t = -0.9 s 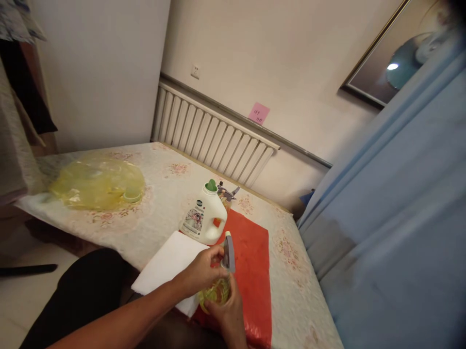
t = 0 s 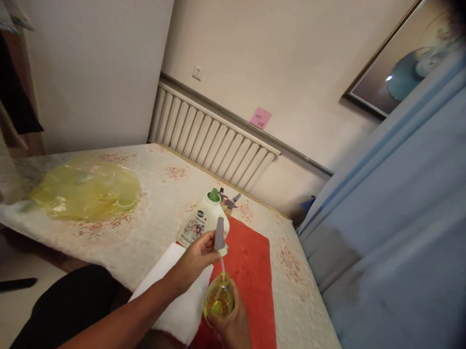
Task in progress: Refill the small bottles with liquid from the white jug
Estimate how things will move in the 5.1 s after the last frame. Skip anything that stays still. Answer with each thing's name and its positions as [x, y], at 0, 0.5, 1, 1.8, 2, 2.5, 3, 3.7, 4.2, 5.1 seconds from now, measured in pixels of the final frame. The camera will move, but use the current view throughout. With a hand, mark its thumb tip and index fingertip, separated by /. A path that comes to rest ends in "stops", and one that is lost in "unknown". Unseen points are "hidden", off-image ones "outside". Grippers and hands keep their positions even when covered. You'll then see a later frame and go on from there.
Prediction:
small translucent yellow bottle: [219, 298] [217, 279] [225, 244] [234, 202] [233, 201] [234, 199] [233, 197] [231, 191] [229, 190] [232, 238]
gray spray trigger head with tube: [220, 238] [200, 218] [177, 220] [178, 219] [177, 218] [177, 219] [177, 219] [178, 219] [178, 220] [172, 220]
left hand: [225, 253]/[224, 242] [204, 229]/[207, 224] [178, 227]/[181, 220] [177, 227]/[183, 220] [176, 227]/[183, 220] [177, 227]/[183, 220] [176, 227]/[184, 221] [177, 227]/[183, 221] [177, 225]/[184, 221] [175, 229]/[179, 221]
right hand: [211, 309]/[221, 278] [208, 291]/[215, 266] unknown

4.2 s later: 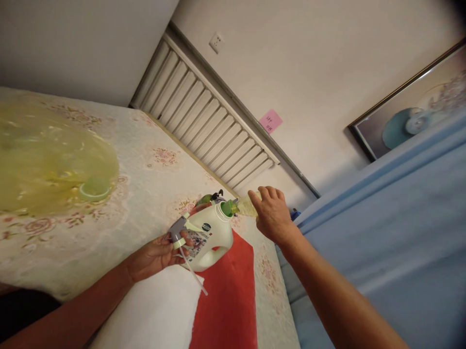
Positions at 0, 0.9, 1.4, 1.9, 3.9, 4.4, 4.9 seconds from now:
small translucent yellow bottle: [249, 206] [241, 262] [237, 309] [233, 320] [238, 264] [232, 253] [227, 245]
gray spray trigger head with tube: [178, 232] [175, 236] [215, 243] [245, 257] [244, 244] [238, 234] [233, 226]
left hand: [177, 240]/[186, 234] [179, 250]/[183, 237] [226, 264]/[219, 243] [256, 279]/[246, 257] [199, 294]/[205, 280] [188, 301]/[192, 288] [189, 300]/[192, 288]
right hand: [261, 211]/[249, 193] [242, 274]/[244, 247] [236, 319]/[241, 293] [232, 335]/[240, 300] [231, 266]/[241, 250] unknown

